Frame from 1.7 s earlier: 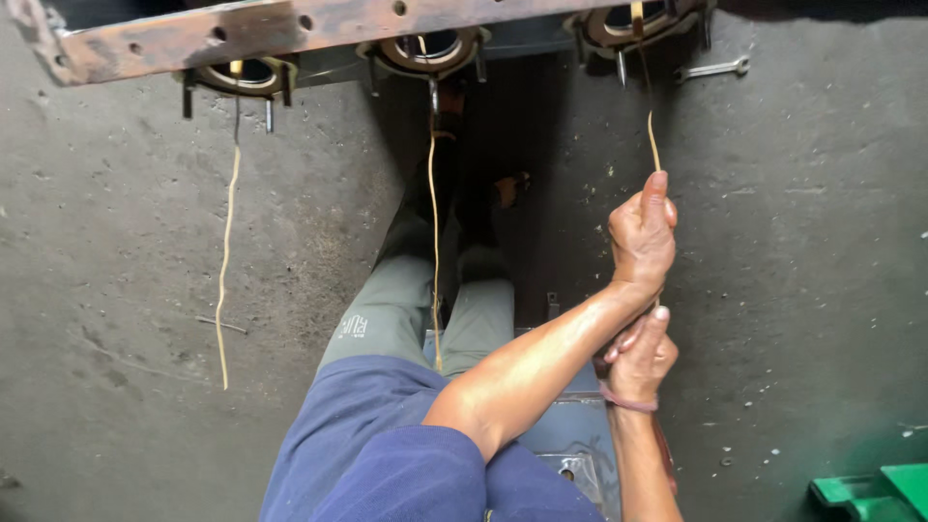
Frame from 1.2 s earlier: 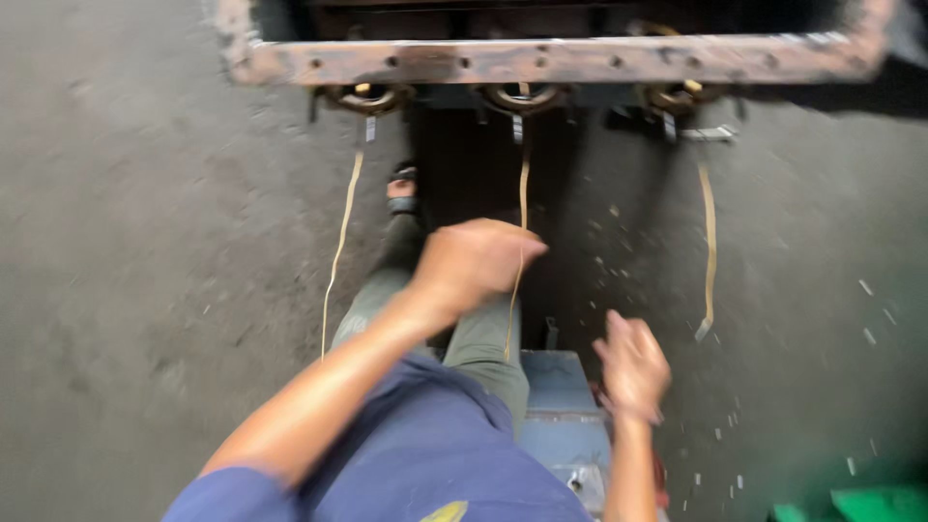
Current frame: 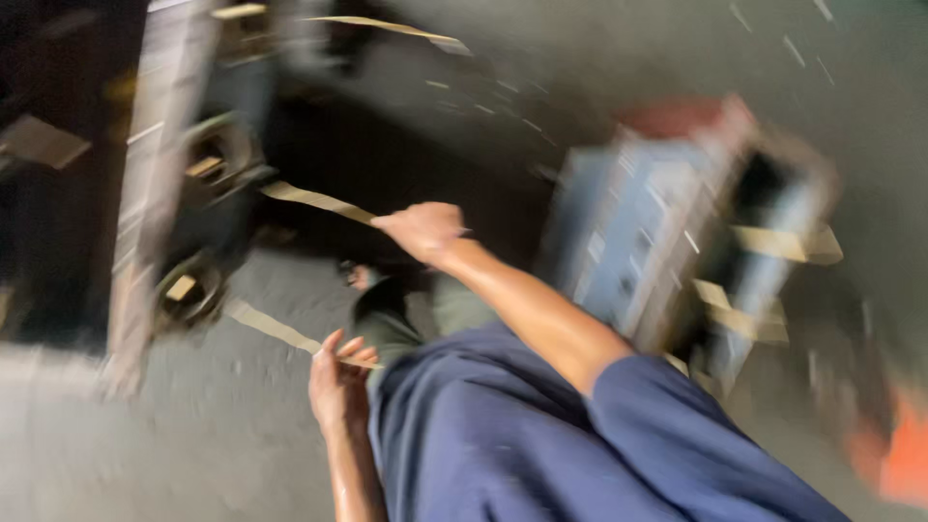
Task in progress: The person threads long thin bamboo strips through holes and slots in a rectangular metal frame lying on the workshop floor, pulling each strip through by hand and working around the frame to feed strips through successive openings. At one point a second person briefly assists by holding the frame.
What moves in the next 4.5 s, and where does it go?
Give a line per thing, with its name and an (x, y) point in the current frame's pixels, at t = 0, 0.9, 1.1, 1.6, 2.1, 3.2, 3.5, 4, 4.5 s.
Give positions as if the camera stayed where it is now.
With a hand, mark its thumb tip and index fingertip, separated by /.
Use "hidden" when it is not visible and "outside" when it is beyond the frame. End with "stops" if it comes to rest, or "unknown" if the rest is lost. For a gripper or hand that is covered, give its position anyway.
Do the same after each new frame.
long thin tan strip with sleeve: hidden hidden hidden (699, 376) (699, 376) (780, 367) (854, 416) (817, 399) (713, 380)
left hand: (321, 353)/(337, 335) (413, 384)/(456, 395) (438, 413)/(443, 393) (572, 450)/(573, 440) (683, 381)/(680, 378) (748, 369)/(765, 357) (850, 500)/(863, 482) (706, 411)/(709, 408) (706, 450)/(710, 441)
right hand: (390, 231)/(388, 229) (436, 373)/(448, 358) (498, 447)/(504, 433) outside outside (742, 438)/(734, 435) (894, 422)/(851, 430) (890, 445)/(886, 460) (717, 352)/(723, 343)

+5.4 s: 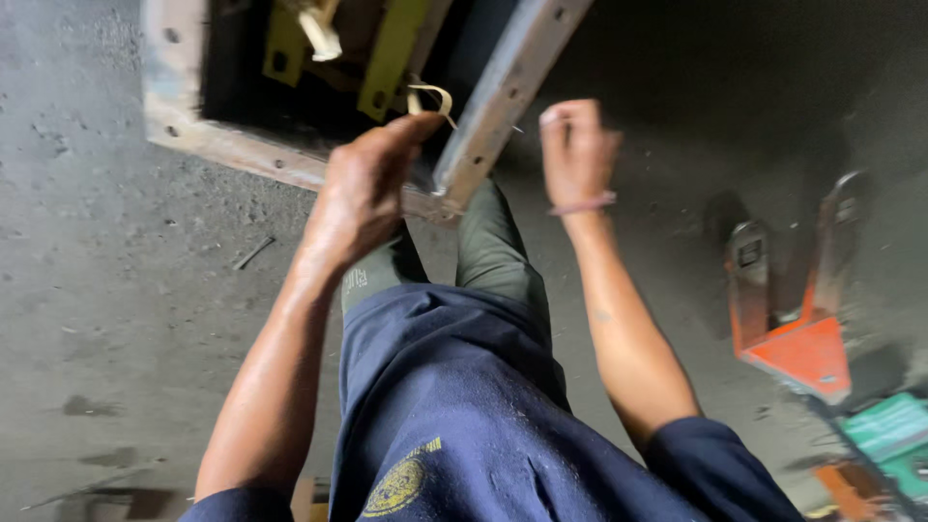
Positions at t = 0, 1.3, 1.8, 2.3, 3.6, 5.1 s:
long thin tan strip with sleeve: (447, 110) (443, 109) (502, 172) (429, 97) (498, 194) (465, 138)
left hand: (410, 148)/(433, 114) (462, 98)/(459, 65) (414, 100)/(401, 130) (412, 137)/(417, 93) (378, 124)/(393, 113) (365, 84)/(396, 74)
right hand: (556, 107)/(567, 114) (520, 179)/(531, 187) (532, 197)/(546, 209) (458, 153)/(457, 147) (485, 194)/(489, 202) (465, 129)/(477, 120)

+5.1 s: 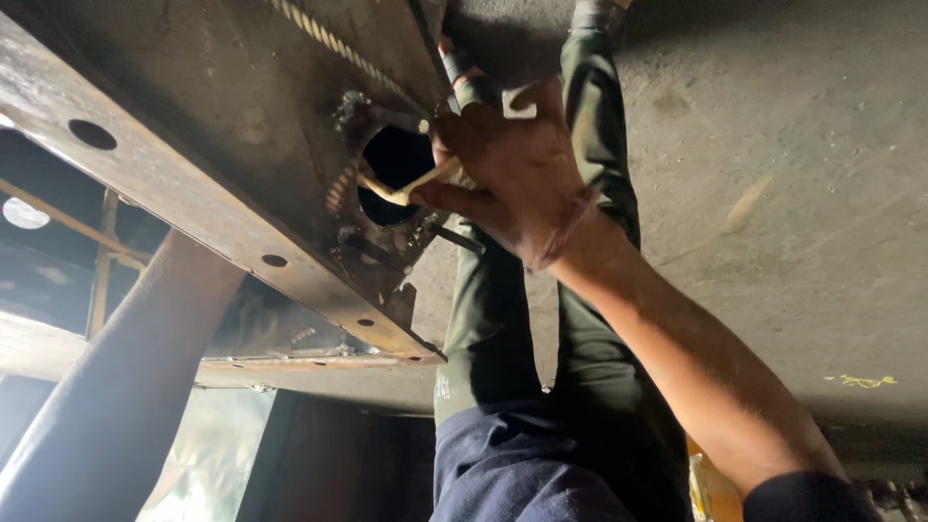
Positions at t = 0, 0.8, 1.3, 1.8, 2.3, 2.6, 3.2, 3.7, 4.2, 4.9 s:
long thin tan strip with sleeve: (452, 170) (555, 134) (500, 193) (536, 161) (577, 162) (646, 162) (630, 184) (785, 215) (846, 211) (852, 176)
left hand: (312, 178)/(333, 140) (334, 183)/(340, 147) (360, 187)/(360, 154) (371, 146)/(371, 128) (372, 150)/(373, 132) (302, 238)/(296, 203) (506, 198)/(566, 157) (485, 210)/(546, 182) (480, 181)/(539, 137) (563, 169)/(575, 171)
right hand: (392, 210)/(428, 159) (427, 156)/(447, 114) (447, 197)/(475, 203) (522, 205)/(534, 198) (544, 184)/(574, 159) (626, 177)/(638, 201) (661, 206)/(704, 210) outside unknown

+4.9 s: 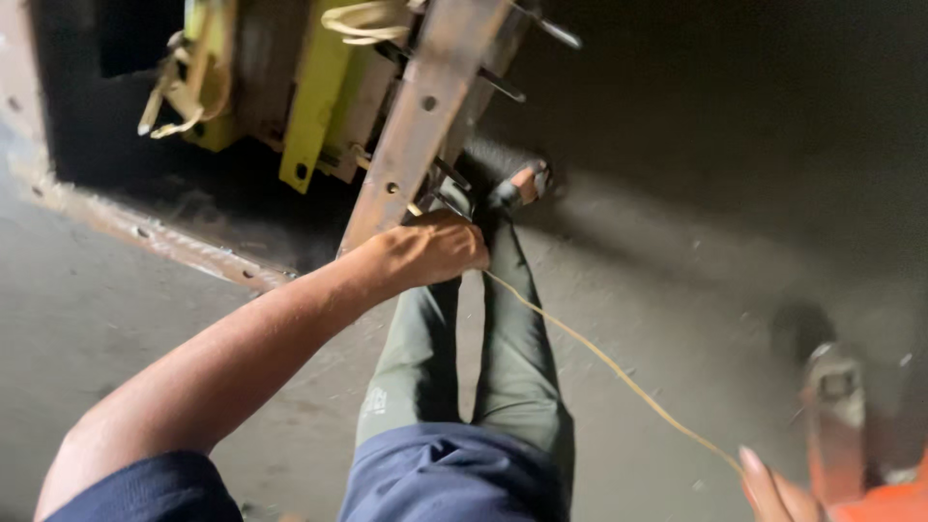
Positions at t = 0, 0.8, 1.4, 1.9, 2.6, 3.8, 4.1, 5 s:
long thin tan strip with sleeve: (573, 334) (537, 294) stops
long thin tan strip with sleeve: (365, 22) (389, 45) (343, 53) (428, 98) (348, 47) (455, 48) (355, 11) (548, 6)
left hand: (463, 259)/(467, 264) (410, 86)/(412, 50) (376, 135)/(340, 93) (421, 149)/(403, 107) (448, 169)/(424, 141) (460, 164)/(428, 111) (434, 156)/(412, 75) outside
right hand: (743, 398)/(763, 431) (479, 3)/outside outside outside outside outside outside (682, 115)/(693, 152)

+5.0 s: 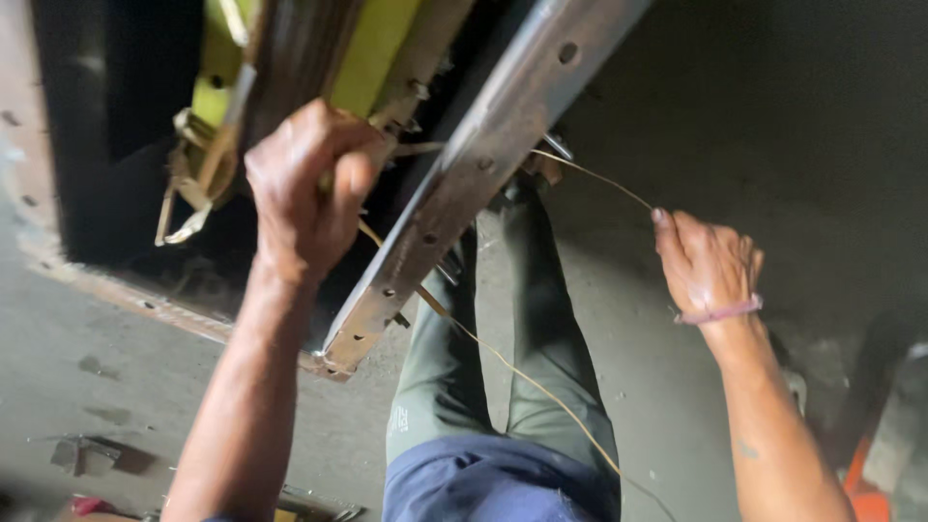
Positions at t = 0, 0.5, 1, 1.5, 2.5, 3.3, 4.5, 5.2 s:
long thin tan strip with sleeve: (544, 154) (539, 157) (578, 221) (539, 214) (554, 213) (539, 228) (543, 306) (470, 357)
left hand: (368, 140)/(363, 138) (363, 89)/(370, 116) (468, 100)/(474, 75) (438, 121)/(452, 94) (474, 99)/(488, 96) (459, 108)/(465, 85) (394, 111)/(407, 88) (336, 93)/(346, 77)
right hand: (661, 212)/(668, 240) (696, 205)/(714, 239) (730, 286)/(738, 320) (673, 309)/(681, 342) (684, 351)/(695, 377) (558, 134)/(570, 105) (501, 161)/(525, 168) (468, 124)/(488, 131)

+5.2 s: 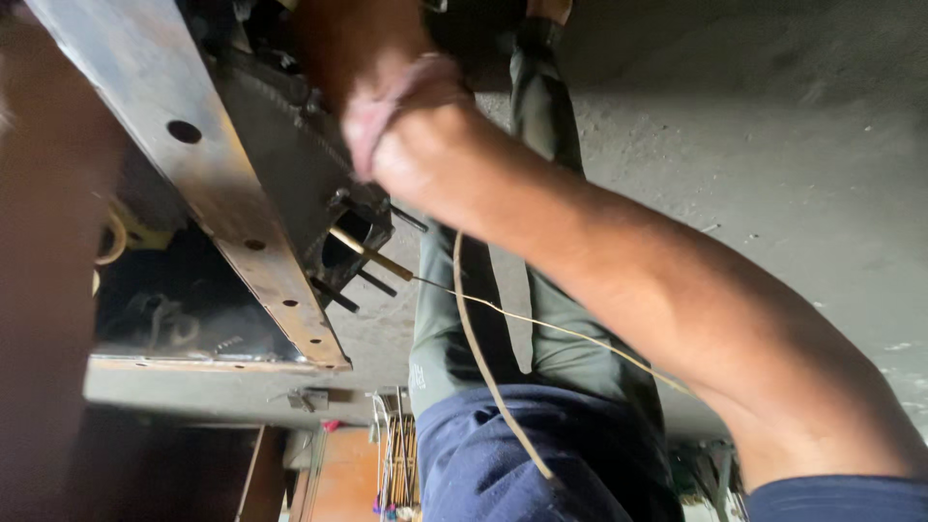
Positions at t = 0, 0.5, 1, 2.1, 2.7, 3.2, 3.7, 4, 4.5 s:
long thin tan strip with sleeve: (464, 312) (644, 246) (390, 24) (659, 177) (638, 182) (701, 199) (52, 385) stops
left hand: (185, 64)/(192, 35) (166, 78)/(173, 54) (155, 76)/(165, 56) (253, 1)/outside (469, 113)/(527, 66) (511, 97)/(558, 124) unknown
right hand: (291, 35)/(337, 26) (407, 43)/(446, 45) (413, 52)/(436, 18) outside (786, 230)/(833, 229) (862, 258)/(913, 257) unknown

